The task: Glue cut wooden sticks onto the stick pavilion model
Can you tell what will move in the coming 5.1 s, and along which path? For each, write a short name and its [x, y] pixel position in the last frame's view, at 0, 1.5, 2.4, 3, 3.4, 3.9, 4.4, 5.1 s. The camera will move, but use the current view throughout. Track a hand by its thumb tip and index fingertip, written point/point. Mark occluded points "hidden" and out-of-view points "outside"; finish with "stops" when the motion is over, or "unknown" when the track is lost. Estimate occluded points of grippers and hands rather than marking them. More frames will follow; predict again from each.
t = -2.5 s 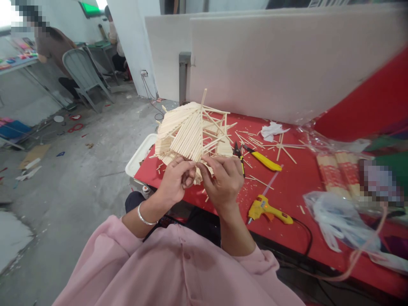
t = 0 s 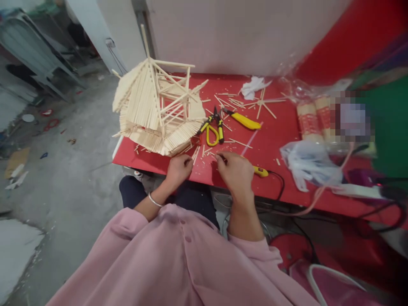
short wooden stick: hidden [123, 140] [128, 115] [133, 109] [134, 109] [123, 111] [165, 167] [176, 163]
left hand: [191, 162]/[194, 165] [123, 141]/[132, 150] [137, 117]/[138, 126] [139, 113]/[137, 123] [137, 114]/[137, 123] [124, 115]/[128, 123] [161, 173]/[162, 178] [178, 166]/[176, 168]
right hand: [219, 155]/[218, 155] [138, 161]/[127, 154] [152, 154]/[145, 149] [160, 155]/[154, 151] [163, 155]/[156, 150] [213, 132]/[214, 129] [204, 159]/[205, 161] [203, 161]/[203, 160]

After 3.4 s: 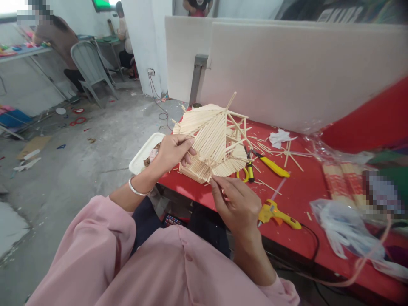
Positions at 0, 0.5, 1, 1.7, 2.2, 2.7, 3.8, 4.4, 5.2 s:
yellow hot glue gun: [275, 214] [275, 214] [275, 214] [275, 214] [275, 214] [275, 214] [275, 214] [275, 214] [265, 210]
short wooden stick: [194, 137] [189, 138] [212, 195] [206, 190] [205, 190] [204, 187] [211, 184] hidden hidden
left hand: [193, 141]/[194, 149] [188, 141]/[190, 148] [209, 200]/[208, 206] [209, 194]/[205, 195] [209, 194]/[204, 195] [207, 192]/[201, 194] [212, 188]/[209, 191] [235, 195]/[227, 198] [218, 208]/[214, 211]
right hand: [214, 184]/[210, 178] [261, 174]/[257, 170] [232, 193]/[231, 194] [229, 195]/[228, 193] [216, 188]/[213, 179] [222, 178]/[221, 180] [228, 193]/[225, 196] [224, 210]/[219, 213] [281, 216]/[276, 209]

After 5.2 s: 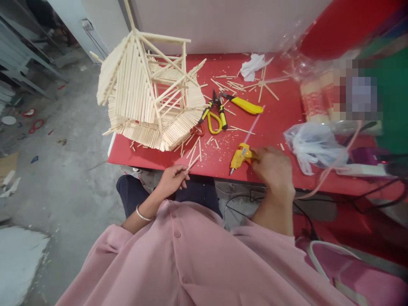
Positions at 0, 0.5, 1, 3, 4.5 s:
yellow hot glue gun: [244, 155] [258, 145] [233, 147] hidden [230, 153]
black and yellow cutting pliers: [216, 107] [216, 107] [216, 107] [189, 139] [171, 163]
thin wooden stick: [193, 162] [188, 161] [176, 158] [118, 111] [123, 118]
left hand: [191, 171]/[189, 175] [188, 167]/[186, 173] [174, 167]/[174, 170] [119, 120]/[124, 126] [127, 119]/[120, 123]
right hand: [255, 157]/[251, 152] [258, 155]/[258, 160] [238, 158]/[238, 157] [201, 177]/[177, 168] [181, 194]/[165, 179]

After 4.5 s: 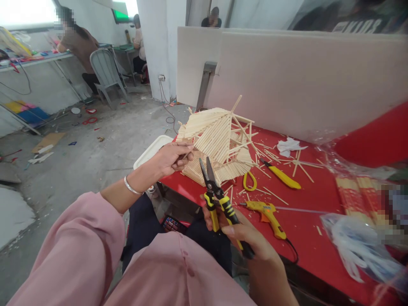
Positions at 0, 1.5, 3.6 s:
black and yellow cutting pliers: [217, 197] [203, 194] [311, 226]
thin wooden stick: [193, 148] [195, 162] hidden
left hand: [194, 149]/[190, 151] [191, 171]/[185, 180] [253, 182]/[255, 184]
right hand: [226, 229]/[207, 209] [202, 218]/[200, 184] [316, 255]/[285, 236]

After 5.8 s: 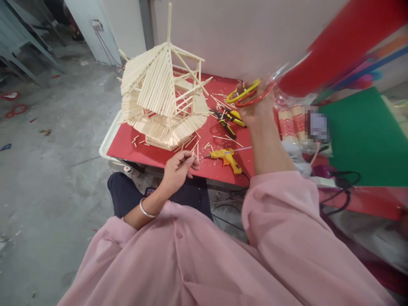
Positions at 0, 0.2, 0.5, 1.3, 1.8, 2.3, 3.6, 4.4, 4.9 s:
scissors with yellow and orange handles: hidden [265, 91] [223, 165] [200, 197] [213, 199] [216, 194] [219, 195] stops
thin wooden stick: [193, 150] [193, 149] [193, 149] [183, 175] [195, 168] [199, 161] [203, 164] stops
left hand: [197, 157]/[194, 159] [195, 155]/[193, 157] [190, 157]/[193, 157] [178, 175]/[180, 177] [192, 169]/[194, 172] [196, 161]/[196, 165] [201, 166]/[203, 168] [204, 169]/[208, 170] [204, 168]/[206, 172]

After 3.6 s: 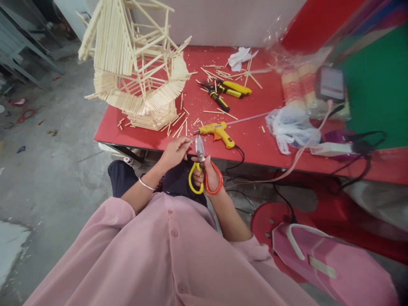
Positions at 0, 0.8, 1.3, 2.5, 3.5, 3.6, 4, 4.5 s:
scissors with yellow and orange handles: [203, 167] [206, 167] [204, 166] [203, 165] [200, 169] [203, 167] [211, 138] [216, 126]
thin wooden stick: [191, 141] [195, 143] [194, 142] [194, 141] [179, 130] hidden hidden hidden
left hand: [189, 143]/[192, 146] [193, 146]/[198, 148] [193, 145]/[196, 149] [191, 145]/[194, 148] [179, 133]/[180, 135] [176, 131]/[175, 135] [174, 134]/[175, 137] [177, 128]/[178, 132]
right hand: [209, 154]/[192, 159] [210, 152]/[194, 158] [207, 153]/[192, 158] [206, 153]/[193, 158] [201, 158]/[188, 160] [199, 159]/[190, 156] [199, 138]/[210, 133] [211, 132]/[220, 117]

